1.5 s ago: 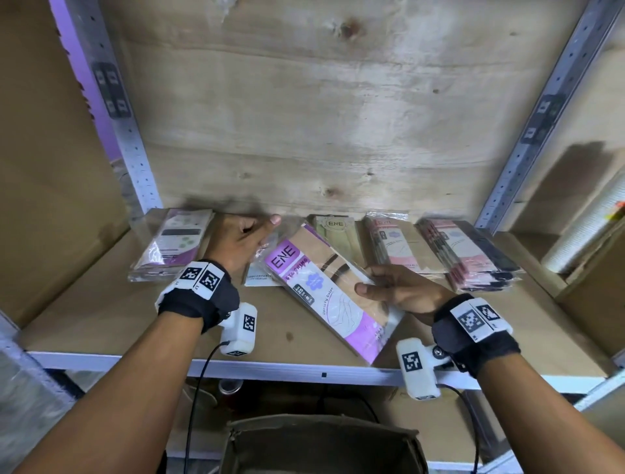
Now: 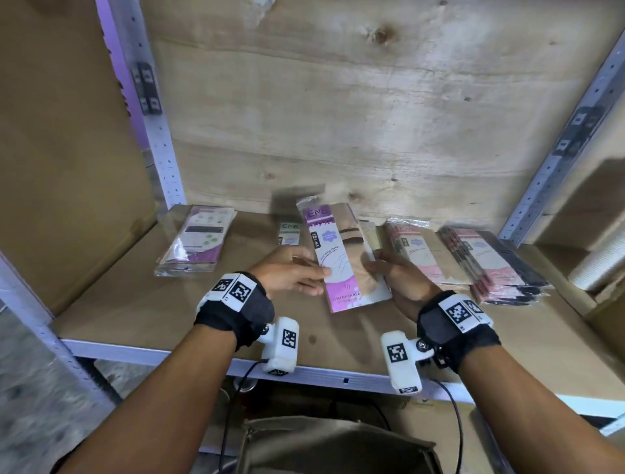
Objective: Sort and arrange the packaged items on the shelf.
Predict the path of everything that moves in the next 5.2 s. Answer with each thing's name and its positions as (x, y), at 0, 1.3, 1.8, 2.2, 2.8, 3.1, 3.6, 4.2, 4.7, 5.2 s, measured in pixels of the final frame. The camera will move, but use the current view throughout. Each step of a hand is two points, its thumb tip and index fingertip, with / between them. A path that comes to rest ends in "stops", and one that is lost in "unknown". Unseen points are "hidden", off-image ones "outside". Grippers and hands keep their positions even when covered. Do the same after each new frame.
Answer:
purple ENE stocking packet: (342, 254) (279, 277) stops
purple ENE stocking packet: (198, 239) (198, 239) (198, 235) (205, 238) (247, 209) (288, 230) (315, 286) (338, 292) stops
left hand: (330, 272)/(324, 268) (261, 239)/(256, 242) (196, 242)/(184, 241) (183, 244)/(182, 245) (238, 211)/(231, 218) (275, 215)/(274, 223) (281, 215)/(273, 210) (295, 216)/(290, 230) (286, 217)/(286, 232) (278, 214)/(280, 232)
right hand: (363, 266)/(358, 265) (301, 254)/(322, 243) (226, 253)/(226, 249) (228, 254)/(233, 236) (298, 162)/(292, 185) (305, 229)/(308, 231) (332, 304)/(319, 285) (362, 289)/(362, 295) (366, 289)/(364, 292) (363, 286)/(359, 287)

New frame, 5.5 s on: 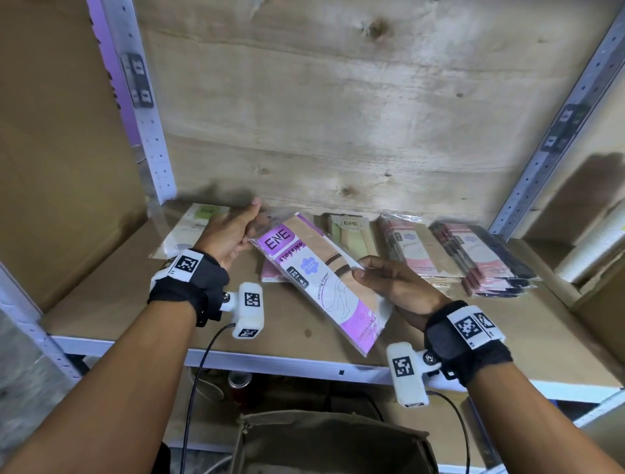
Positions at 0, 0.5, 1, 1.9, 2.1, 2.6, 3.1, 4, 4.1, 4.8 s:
purple ENE stocking packet: (323, 281) (295, 221) (285, 232) (284, 242) (297, 234) stops
green ENE packet with grey sock: (190, 230) (190, 230) (190, 230) (190, 230) (190, 230) (187, 232) (205, 226) (320, 260) (326, 261) (343, 281)
left hand: (255, 195)/(265, 216) (284, 228)/(278, 224) (272, 252)/(264, 243) (264, 245)/(255, 241) (212, 228)/(211, 229) (171, 245)/(161, 240) (176, 218)/(178, 235) (303, 229)/(303, 228) (308, 231)/(308, 228) (311, 227)/(312, 229)
right hand: (356, 272)/(349, 275) (318, 232)/(318, 234) (303, 241)/(318, 236) (307, 244)/(319, 235) (280, 221)/(280, 215) (204, 239)/(212, 236) (221, 225)/(223, 223) (350, 257)/(347, 259) (351, 262)/(347, 263) (373, 282)/(366, 275)

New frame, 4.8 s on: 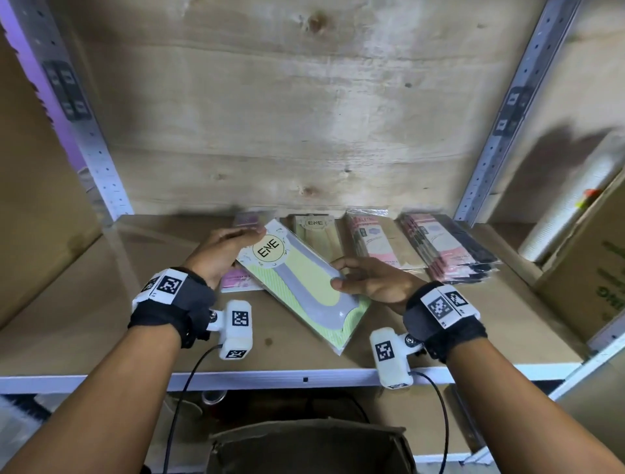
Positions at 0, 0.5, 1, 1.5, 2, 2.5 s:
green ENE packet with grey sock: (302, 284) (302, 255) (303, 269) (311, 234) (317, 241) (317, 244)
left hand: (265, 232)/(267, 233) (302, 283)/(304, 272) (296, 300)/(286, 294) (296, 266)/(286, 253) (300, 259)/(295, 254) (302, 262)/(298, 261)
right hand: (332, 283)/(326, 276) (316, 264)/(324, 257) (331, 300)/(326, 282) (335, 258)/(344, 248) (340, 257)/(351, 239) (340, 263)/(349, 245)

